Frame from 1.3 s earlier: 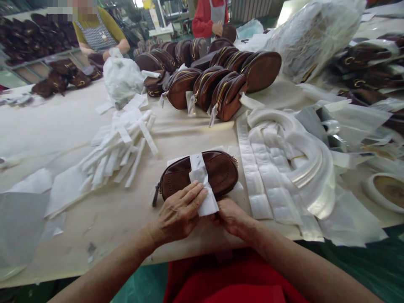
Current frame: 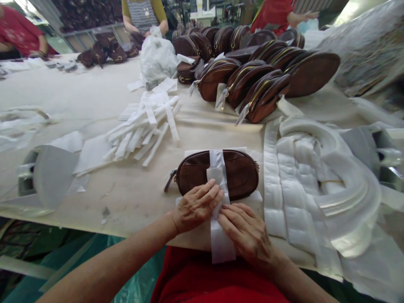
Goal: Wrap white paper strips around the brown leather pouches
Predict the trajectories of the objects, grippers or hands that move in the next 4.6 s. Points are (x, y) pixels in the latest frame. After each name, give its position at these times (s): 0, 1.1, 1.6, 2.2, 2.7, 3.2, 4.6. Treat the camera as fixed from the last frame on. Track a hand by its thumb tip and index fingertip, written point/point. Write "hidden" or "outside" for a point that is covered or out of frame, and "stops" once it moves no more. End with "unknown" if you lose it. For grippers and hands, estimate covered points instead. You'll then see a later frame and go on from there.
wide white wrapping strip: (219, 206) (219, 203) (218, 201) (218, 176) (216, 165) (216, 168) (221, 174)
left hand: (212, 203)/(223, 194) (215, 203)/(221, 195) (216, 202)/(222, 195) (213, 210)/(215, 205) (219, 180)/(220, 169) (221, 183)/(221, 170) (220, 185)/(224, 171)
right hand: (229, 225)/(217, 220) (238, 256)/(222, 251) (227, 265)/(217, 263) (214, 161)/(216, 166) (214, 162)/(218, 167) (218, 152)/(219, 155) outside

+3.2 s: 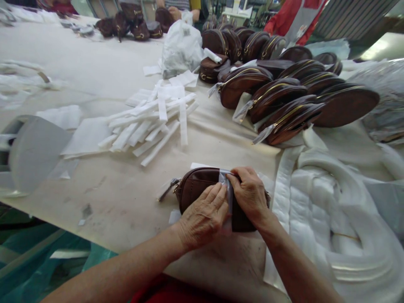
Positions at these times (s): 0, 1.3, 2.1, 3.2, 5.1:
wide white wrapping strip: (226, 192) (230, 202) (226, 199) (227, 194) hidden
left hand: (228, 211)/(231, 195) (227, 213)/(235, 199) (229, 212)/(231, 198) (229, 213)/(229, 200) (248, 198)/(249, 191)
right hand: (232, 174)/(231, 177) outside (304, 248)/(295, 248) (232, 167)/(231, 168) outside

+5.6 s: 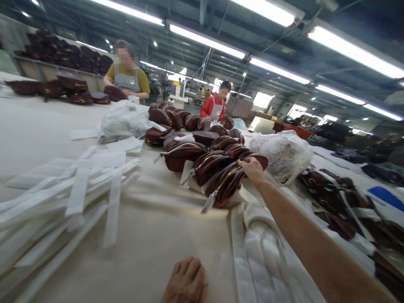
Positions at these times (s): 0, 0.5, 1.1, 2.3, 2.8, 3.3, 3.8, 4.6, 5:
brown leather pouch: (227, 188) (227, 190) outside outside outside outside outside outside outside
narrow white paper strip: (113, 209) (113, 209) (113, 209) (113, 209) (113, 209) (142, 203) outside outside outside

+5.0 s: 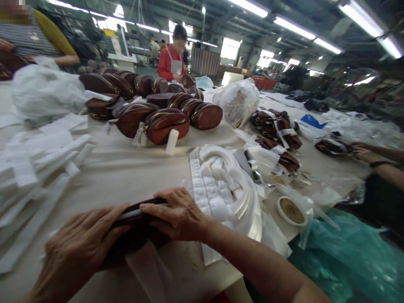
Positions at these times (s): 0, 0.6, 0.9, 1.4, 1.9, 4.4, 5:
brown leather pouch: (129, 231) (134, 230) (137, 231) (128, 235) (131, 234) (149, 221) (136, 227)
narrow white paper strip: (131, 215) (142, 210) (146, 210) (142, 213) (143, 213) hidden hidden
wide white wrapping strip: (199, 198) (199, 198) (199, 198) (202, 206) (199, 198) (141, 299) (139, 292)
left hand: (120, 227)/(130, 207) (123, 220)/(128, 207) (124, 223)/(125, 209) (121, 227)/(121, 211) (119, 227)/(122, 211) (141, 193)/(132, 202) (139, 196)/(131, 205)

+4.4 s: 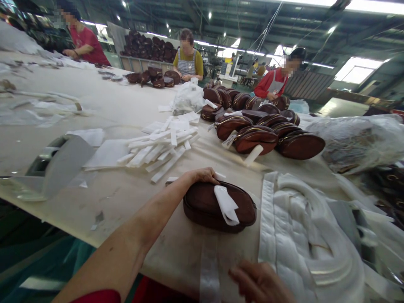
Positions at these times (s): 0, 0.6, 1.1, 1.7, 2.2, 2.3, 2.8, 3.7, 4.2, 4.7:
wide white wrapping strip: (210, 257) (210, 250) (217, 164) (220, 184) (219, 186) (220, 187) (217, 189) (216, 193) stops
left hand: (222, 182)/(214, 185) (221, 184)/(213, 186) (222, 175)/(216, 181) (218, 190)/(218, 194) (220, 196)/(219, 202) (219, 196)/(220, 202) (214, 209)/(220, 211) (213, 224)/(216, 218) (204, 218)/(219, 215) (205, 224)/(217, 217)
right hand: (232, 271)/(235, 290) (217, 215)/(208, 204) (215, 202)/(211, 204) (217, 203)/(211, 202) (217, 205)/(214, 206) (219, 205)/(217, 204) (219, 209)/(216, 202) (227, 217)/(213, 209) (233, 221)/(215, 209) (233, 220)/(216, 210)

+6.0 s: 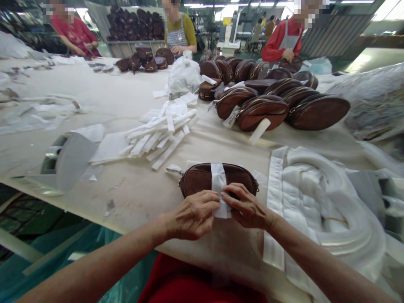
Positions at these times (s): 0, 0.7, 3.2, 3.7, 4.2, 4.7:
brown leather pouch: (218, 186) (220, 185) (236, 196) (224, 187) stops
wide white wrapping strip: (218, 178) (219, 175) (238, 189) (224, 183) (222, 179) (222, 178)
white padding strip: hidden hidden outside (248, 233) (236, 211) (243, 207)
left hand: (213, 214)/(225, 210) (228, 212)/(227, 192) (230, 210)/(245, 204) (209, 201)/(234, 194) (210, 201)/(231, 192) (210, 208)/(231, 192)
right hand: (236, 209)/(220, 197) (234, 207)/(220, 196) outside (236, 236)/(233, 242) (230, 210)/(230, 214) (212, 213)/(209, 217)

